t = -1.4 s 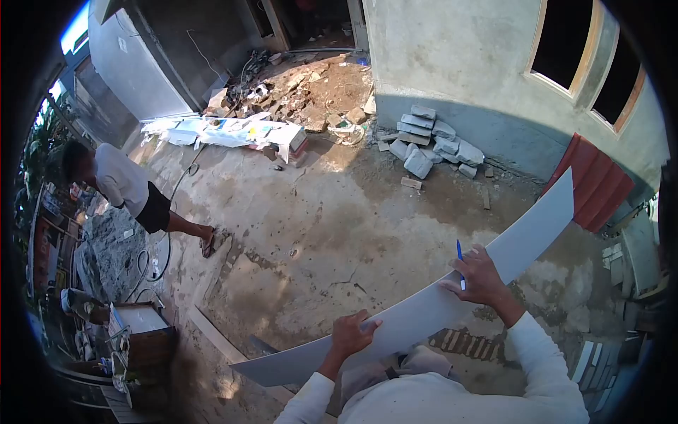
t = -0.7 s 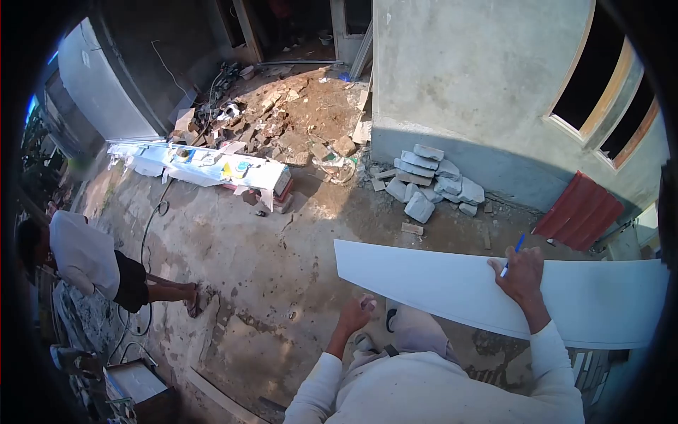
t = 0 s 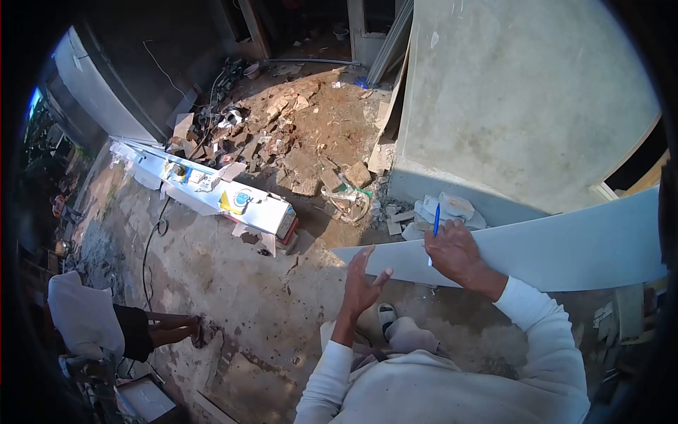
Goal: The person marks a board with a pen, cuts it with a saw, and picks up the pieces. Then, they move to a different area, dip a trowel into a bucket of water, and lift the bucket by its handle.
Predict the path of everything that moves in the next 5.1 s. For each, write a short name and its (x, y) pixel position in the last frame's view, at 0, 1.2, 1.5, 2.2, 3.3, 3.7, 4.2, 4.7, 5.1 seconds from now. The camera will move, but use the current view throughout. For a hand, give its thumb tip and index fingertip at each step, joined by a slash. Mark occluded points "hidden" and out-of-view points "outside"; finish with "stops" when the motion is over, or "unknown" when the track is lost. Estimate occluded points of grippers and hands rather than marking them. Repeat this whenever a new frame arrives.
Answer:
long white panel: (519, 255) (425, 22) (386, 11) (402, 5) (426, 24) (407, 38) stops
blue and white pen: (435, 228) (385, 48) (363, 19) outside (412, 10) (362, 37) (320, 41) (278, 81) (255, 133)
left hand: (388, 269)/(373, 248) (314, 96)/(321, 103) (315, 78)/(310, 81) (285, 134)/(287, 138) (309, 67)/(310, 74) (315, 71)/(318, 77) (335, 116)/(339, 118) (337, 148)/(339, 151) (368, 161)/(369, 164)
right hand: (434, 245)/(439, 242) (371, 39)/(376, 45) (351, 12)/(357, 18) outside (407, 6)/(413, 11) (358, 37)/(359, 37) (317, 41)/(317, 43) (272, 86)/(276, 90) (252, 139)/(257, 139)

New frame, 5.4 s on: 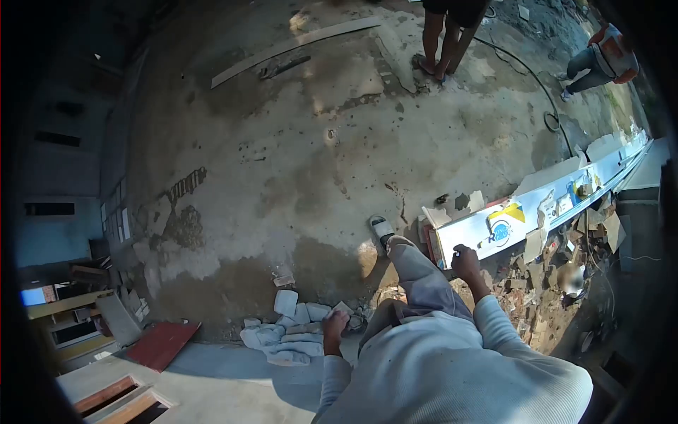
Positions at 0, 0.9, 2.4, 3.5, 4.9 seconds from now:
blue and white pen: (459, 253) (280, 43) (210, 145) (215, 148) (346, 339)
left hand: (340, 311)/(343, 310) (228, 175)/(232, 175) outside (279, 55)/(278, 56) (436, 232)/(431, 229)
right hand: (458, 261)/(457, 255) (274, 46)/(282, 54) (207, 138)/(201, 147) (212, 142)/(208, 144) (339, 331)/(337, 330)

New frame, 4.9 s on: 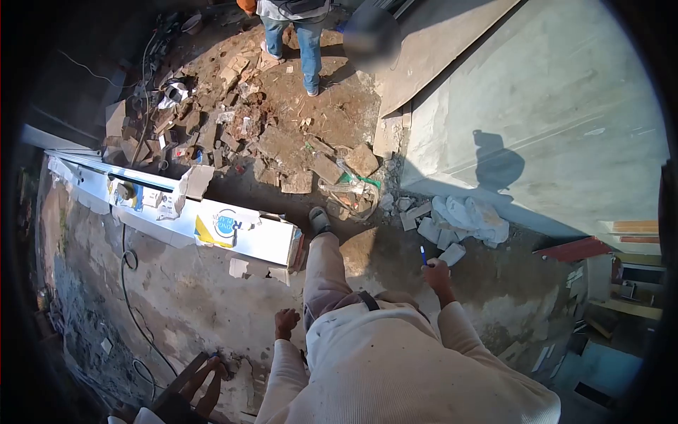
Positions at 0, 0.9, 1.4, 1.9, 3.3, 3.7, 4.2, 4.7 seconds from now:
blue and white pen: (424, 257) (380, 42) outside outside hidden hidden hidden hidden
left hand: (292, 309)/(295, 313) (271, 61)/(273, 64) (279, 21)/(281, 23) outside outside outside (373, 41)/(373, 43) (388, 23)/(385, 24)
right hand: (424, 271)/(425, 271) (380, 46)/(382, 48) outside outside outside outside outside (271, 33)/(273, 33)

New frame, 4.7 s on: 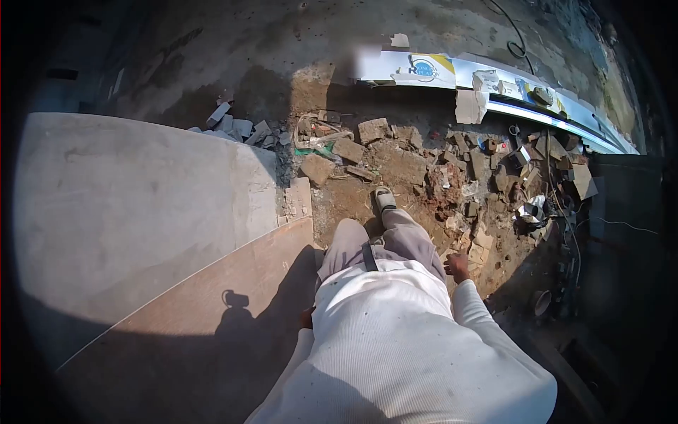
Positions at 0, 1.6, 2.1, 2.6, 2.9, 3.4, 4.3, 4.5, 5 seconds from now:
left hand: (312, 300)/(316, 300) (212, 21)/(216, 23) outside outside outside outside outside outside outside
right hand: (449, 253)/(446, 256) outside outside outside outside outside outside outside outside

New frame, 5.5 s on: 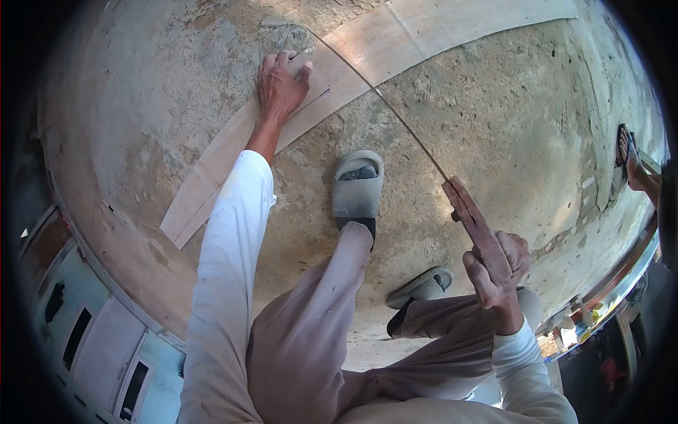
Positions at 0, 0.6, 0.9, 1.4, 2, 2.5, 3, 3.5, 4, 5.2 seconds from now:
hand saw with wooden handle: (429, 157) (423, 159) (416, 175) (413, 191) (409, 197) (395, 190) (393, 180) (403, 195) (418, 219) (401, 182)
long plywood strip: (355, 58) (370, 93) (395, 119) (397, 119) (384, 106) (397, 116) (399, 116) (395, 116) (407, 119) (405, 108)
left hand: (307, 65)/(293, 52) (327, 88)/(319, 88) (350, 110)/(344, 111) (349, 115)/(341, 118) (333, 118)/(327, 125) (335, 123)/(330, 126) (335, 127)/(331, 128) (326, 123)/(326, 126) (337, 127)/(336, 132) (338, 117)/(335, 124)
right hand: (465, 261)/(474, 240) (447, 267)/(452, 254) (439, 279)/(443, 278) (434, 285)/(439, 291) (436, 292)/(442, 295) (411, 266)/(435, 263) (415, 281)/(425, 252) (421, 285)/(432, 260) (422, 290)/(428, 269) (428, 277)/(429, 256)

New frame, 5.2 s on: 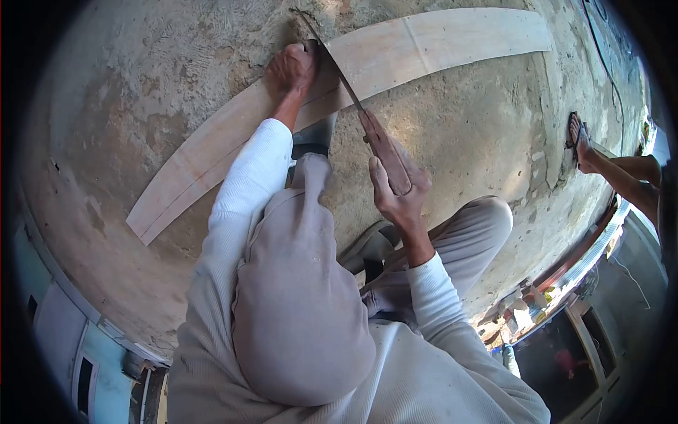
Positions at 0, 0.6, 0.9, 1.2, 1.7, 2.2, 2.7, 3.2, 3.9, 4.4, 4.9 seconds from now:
hand saw with wooden handle: (359, 107) (388, 165) (399, 190) (389, 160) (405, 186) (407, 187) (530, 160) (541, 173) (549, 145) (597, 147) hidden
long plywood strip: (366, 60) (368, 60) (369, 61) (363, 55) (365, 55) (453, 61) (453, 61) (468, 54) (336, 33) outside hidden
short plywood piece with marked line: hidden hidden hidden hidden hidden (231, 138) (286, 119) stops
left hand: (309, 42)/(302, 53) (311, 42)/(303, 54) (311, 43)/(301, 55) (307, 39)/(297, 52) (306, 43)/(297, 57) (306, 36)/(292, 53) (370, 19)/(358, 17) (442, 85)/(427, 51) (242, 72)/(223, 89) (220, 30)/(197, 72) unknown
right hand: (391, 185)/(392, 156) (402, 213)/(411, 187) (411, 239)/(417, 209) (406, 222)/(415, 194) (416, 236)/(428, 207) (431, 251)/(443, 227) (537, 233)/(530, 213) (540, 236)/(535, 217) (553, 216)/(544, 196) (607, 244)/(588, 242) unknown

